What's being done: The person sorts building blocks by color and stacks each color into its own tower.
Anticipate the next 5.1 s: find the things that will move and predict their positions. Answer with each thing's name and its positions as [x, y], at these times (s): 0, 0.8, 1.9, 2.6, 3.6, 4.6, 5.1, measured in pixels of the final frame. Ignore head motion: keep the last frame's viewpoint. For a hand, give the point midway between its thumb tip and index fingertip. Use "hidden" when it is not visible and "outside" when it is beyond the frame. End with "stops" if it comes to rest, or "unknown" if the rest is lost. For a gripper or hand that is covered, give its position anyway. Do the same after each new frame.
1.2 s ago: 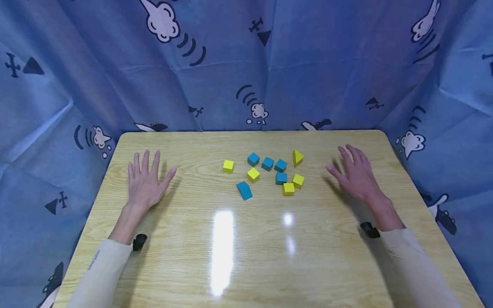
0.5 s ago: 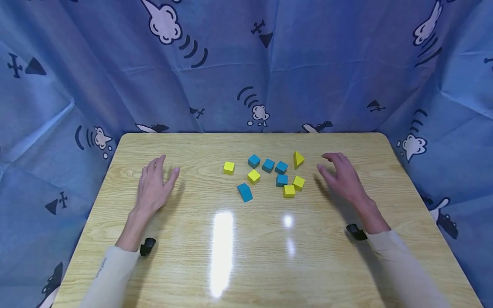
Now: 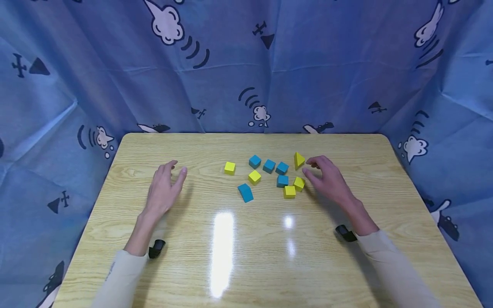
blue cube block: [283, 181] [282, 181] [266, 194] [245, 204] [226, 206] [209, 201] [202, 200]
left hand: [190, 164] [203, 172] [217, 185] [226, 195] [233, 208] [218, 203] [211, 201]
right hand: [314, 167] [287, 179] [271, 195] [252, 204] [234, 207] [219, 201] [212, 199]

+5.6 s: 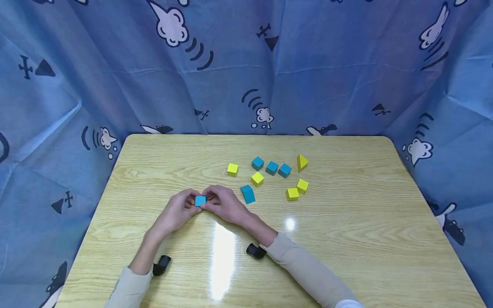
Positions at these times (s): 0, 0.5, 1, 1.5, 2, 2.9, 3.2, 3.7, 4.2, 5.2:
blue cube block: [257, 163] [257, 163] [257, 163] [257, 163] [257, 163] [257, 163] [255, 163] [249, 165] [237, 175] [213, 200]
right hand: [210, 200] [211, 199] [226, 183] [245, 166] [259, 160] [263, 161] [261, 161] [255, 164] [243, 174] [219, 200]

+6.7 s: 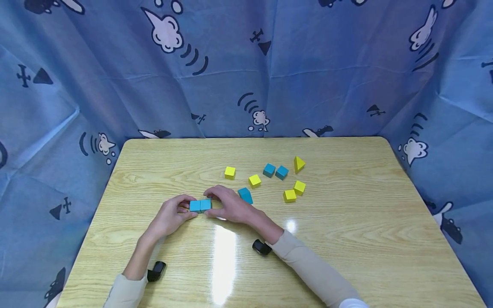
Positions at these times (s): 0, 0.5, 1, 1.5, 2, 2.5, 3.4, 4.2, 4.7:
blue cube block: [269, 170] [269, 170] [269, 170] [269, 170] [267, 169] [267, 170] [249, 174] [224, 185] [211, 191]
right hand: [214, 203] [227, 190] [247, 175] [266, 167] [273, 168] [273, 169] [257, 171] [234, 184] [219, 191]

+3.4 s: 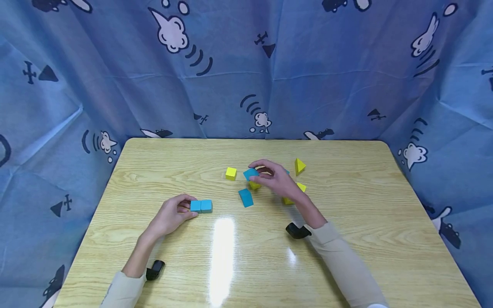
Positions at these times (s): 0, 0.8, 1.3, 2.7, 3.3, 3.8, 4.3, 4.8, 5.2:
blue cube block: [251, 175] [226, 185] [213, 191] [195, 202] stops
right hand: [259, 172] [235, 184] [220, 191] [201, 202] [216, 190] [235, 181] [259, 173] [279, 170] [285, 173]

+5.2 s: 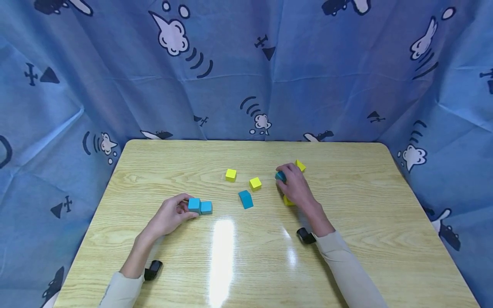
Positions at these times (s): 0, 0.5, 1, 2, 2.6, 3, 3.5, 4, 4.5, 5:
blue cube block: [280, 176] [278, 176] [265, 176] [228, 189] [213, 198] [205, 203] stops
right hand: [284, 175] [283, 175] [272, 177] [235, 190] [220, 199] [213, 204] [212, 204] [211, 204] [213, 204] [233, 197]

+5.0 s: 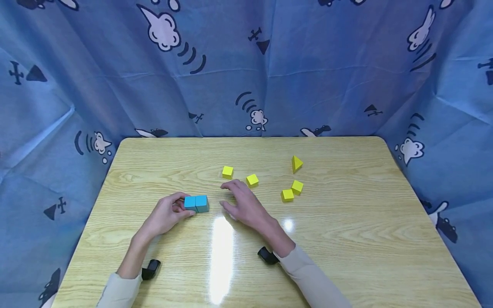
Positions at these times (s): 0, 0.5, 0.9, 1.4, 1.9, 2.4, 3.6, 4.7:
blue half-round block: [242, 195] [242, 195] [243, 195] [237, 194] [222, 190] [204, 194] [195, 200] [196, 199]
left hand: [201, 207] [201, 207] [201, 207] [201, 207] [201, 207] [202, 207] [203, 203] [204, 197]
right hand: [230, 194] [248, 192] [250, 194] [248, 194] [232, 191] [214, 192] [205, 200] [212, 198]

